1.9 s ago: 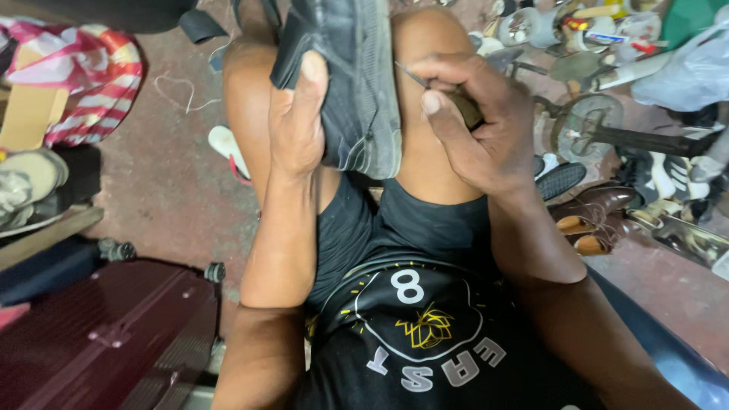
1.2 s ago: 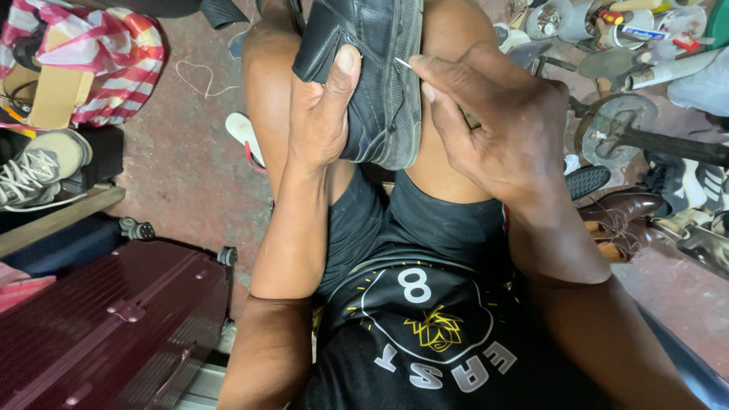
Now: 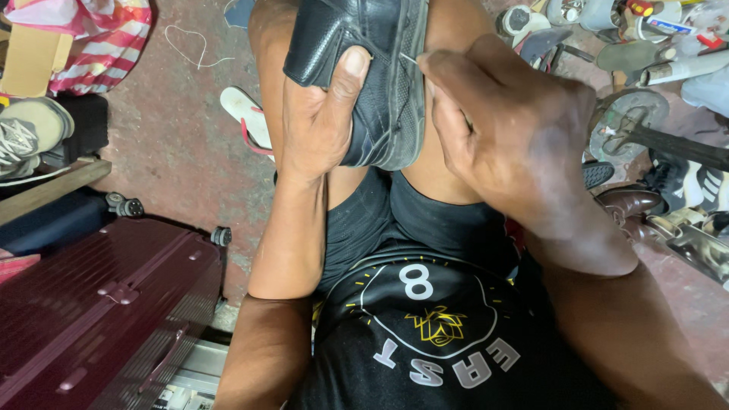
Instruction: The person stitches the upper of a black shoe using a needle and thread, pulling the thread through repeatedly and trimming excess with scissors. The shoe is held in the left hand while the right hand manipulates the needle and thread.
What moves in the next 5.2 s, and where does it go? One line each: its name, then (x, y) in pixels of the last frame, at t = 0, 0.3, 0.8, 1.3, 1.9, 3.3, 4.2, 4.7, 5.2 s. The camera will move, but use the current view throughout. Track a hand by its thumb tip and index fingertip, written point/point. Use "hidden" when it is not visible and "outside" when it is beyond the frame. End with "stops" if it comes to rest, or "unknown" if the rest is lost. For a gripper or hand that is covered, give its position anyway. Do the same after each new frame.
black leather shoe: (370, 74) (361, 83) (365, 78) (363, 79) (365, 79) (374, 76) (346, 94) (318, 120) (312, 142)
wooden-handled stitching awl: (439, 77) (470, 52) (462, 58) (453, 65) (486, 60) (481, 44) (278, 343) (215, 396) (225, 404)
black stitching thread: hidden hidden hidden hidden (412, 72) (413, 53) hidden hidden hidden
left hand: (356, 54)/(366, 46) (339, 42)/(349, 41) (340, 25)/(351, 32) (342, 53)/(354, 29) (345, 56)/(350, 34) (363, 48)/(365, 40) (290, 56)/(305, 20) (255, 91)/(270, 54) (263, 112)/(285, 80)
right hand: (437, 84)/(440, 74) (415, 54)/(432, 64) outside/(539, 16) (421, 59)/(421, 35) (450, 62)/(447, 48) (436, 41)/(446, 60) (260, 372)/(256, 359) (225, 409)/(226, 396) outside/(233, 406)

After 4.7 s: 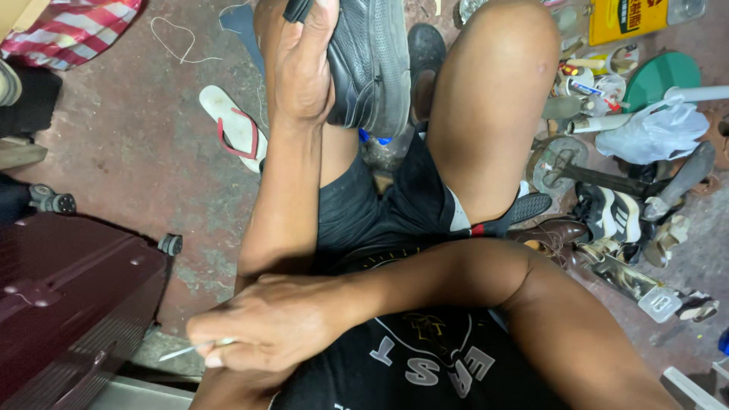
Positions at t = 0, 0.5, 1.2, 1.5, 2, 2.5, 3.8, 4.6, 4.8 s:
black leather shoe: (367, 59) (362, 75) (369, 52) (378, 41) (394, 19) (421, 3) (431, 19) (429, 16) (432, 13)
wooden-handled stitching awl: (214, 344) (221, 359) (228, 327) (379, 176) outside (509, 50) (539, 25) outside outside
black stitching thread: hidden hidden hidden hidden hidden hidden (498, 12) (479, 1) outside
left hand: (320, 16)/outside (331, 30)/(350, 11) (352, 38)/(365, 15) (354, 29)/(363, 4) outside outside (434, 14)/outside (429, 6)/outside (432, 1)/outside
right hand: (228, 356)/(225, 349) (233, 373)/(228, 364) (224, 346)/(225, 336) (329, 183)/(323, 169) outside (473, 59)/(487, 59) (524, 9)/outside outside outside/(499, 3)

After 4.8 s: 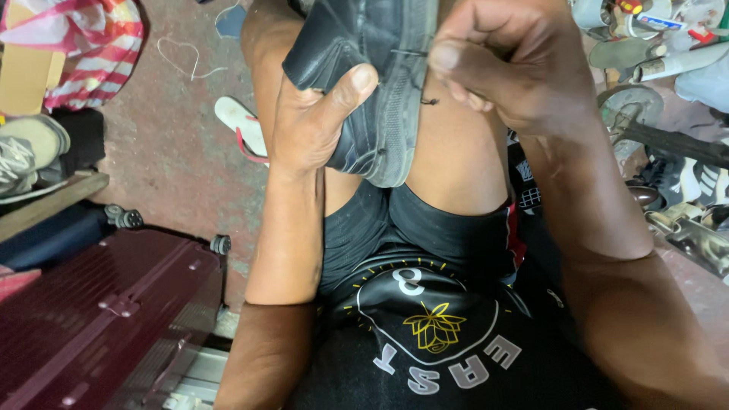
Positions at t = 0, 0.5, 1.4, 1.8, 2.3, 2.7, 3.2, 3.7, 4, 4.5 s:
black leather shoe: (374, 82) (365, 81) (361, 106) (351, 109) (349, 105) (352, 104) (347, 105) (356, 104) (365, 103) (358, 97)
wooden-handled stitching awl: (490, 46) (460, 65) (439, 108) (419, 104) (454, 92) (454, 65) (468, 61) (506, 59) (462, 72) (551, 130)
black stitching thread: (415, 55) hidden hidden hidden (394, 86) (393, 74) (392, 61) (424, 53) (428, 67) (436, 90)
left hand: (367, 76)/(367, 58) (356, 72)/(355, 31) (341, 84)/(346, 47) (343, 82)/(356, 54) (340, 88)/(352, 52) (339, 88)/(353, 58) (337, 80)/(350, 63) (342, 87)/(353, 54) (354, 70)/(367, 52) (355, 97)/(355, 59)
right hand: (442, 53)/(447, 69) (414, 71)/(437, 75) (403, 96)/(420, 98) (380, 97)/(409, 98) (424, 86)/(422, 89) (421, 60)/(410, 78) (437, 62)/(435, 69) (478, 40)/(461, 70) (453, 10)/(451, 51) (595, 77)/(539, 86)

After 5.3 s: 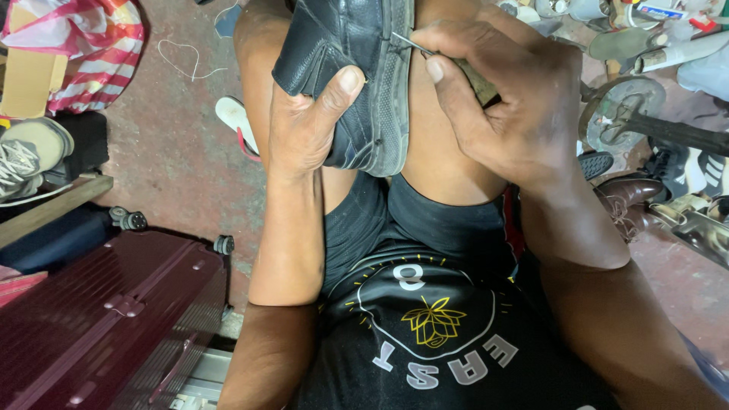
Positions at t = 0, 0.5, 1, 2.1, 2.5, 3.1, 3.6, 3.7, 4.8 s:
black leather shoe: (359, 77) (355, 76) (356, 78) (255, 31) (258, 37) (222, 37) (250, 48) (246, 48) (285, 29)
wooden-handled stitching awl: (469, 77) (467, 67) (469, 33) outside (316, 7) outside outside outside (362, 24)
black stitching thread: (419, 51) (419, 51) (419, 51) outside outside outside outside outside hidden
left hand: (356, 73)/(351, 37) (360, 76)/(358, 45) (349, 75)/(347, 44) (223, 8)/outside (226, 4)/(249, 21) (193, 6)/outside (229, 23)/(255, 33) (224, 25)/(248, 22) (279, 43)/(286, 6)
right hand: (445, 62)/(427, 39) (431, 49)/(439, 43) (410, 33)/(433, 42) outside outside outside outside/(315, 10) outside/(320, 11) (317, 44)/(346, 37)

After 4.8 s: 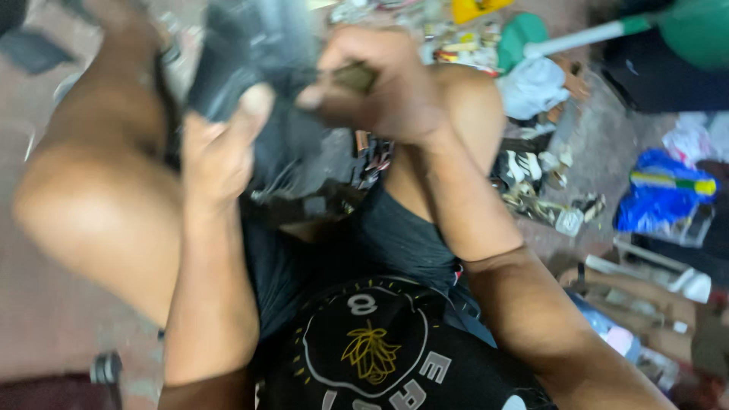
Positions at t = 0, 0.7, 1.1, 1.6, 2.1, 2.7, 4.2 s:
black leather shoe: (262, 85) (231, 86) (236, 69) (225, 45) (242, 59) (292, 83) (296, 161)
wooden-handled stitching awl: (351, 77) (465, 36) (439, 108) (384, 123) hidden hidden hidden
large metal scissors: hidden hidden hidden hidden (417, 121) (410, 117) (398, 182)
left hand: (261, 98)/(258, 65) (190, 67)/(186, 24) (204, 82)/(178, 24) (190, 48)/(164, 33) (202, 71)/(191, 46) (204, 68)/(245, 28) (253, 175)/(265, 116)
right hand: (309, 95)/(336, 88) (444, 47)/(449, 25) (452, 73)/(445, 73) (386, 99)/(378, 94) (407, 117)/(404, 126) (390, 121)/(393, 133) (482, 207)/(442, 216)

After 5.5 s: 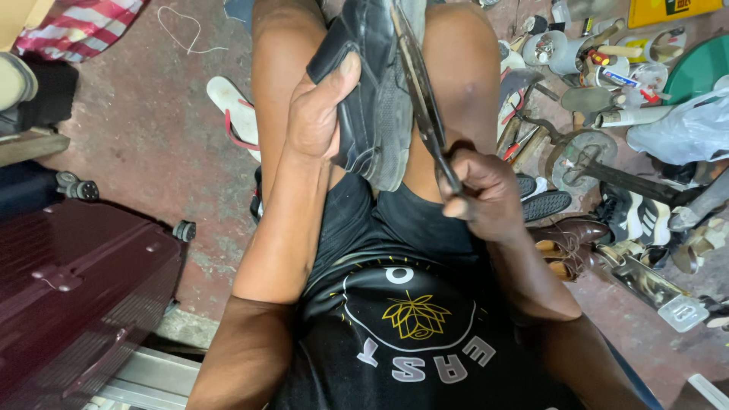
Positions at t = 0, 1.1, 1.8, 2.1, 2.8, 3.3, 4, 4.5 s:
black leather shoe: (370, 91) (387, 203) (356, 98) (343, 76) (333, 49) (311, 53) (345, 53) hidden
large metal scissors: (431, 125) (442, 199) (386, 129) (364, 87) outside hidden hidden hidden
left hand: (349, 65)/(365, 33) (351, 174)/(382, 136) (320, 32)/(343, 21) (315, 13)/(346, 18) (294, 4)/outside (256, 13)/outside (286, 22)/(302, 5) unknown
right hand: (447, 212)/(453, 195) (421, 274)/(447, 250) (424, 197)/(419, 188) (376, 156)/(390, 151) (449, 29)/(461, 40) (500, 113)/(486, 124) (466, 129)/(471, 139) outside

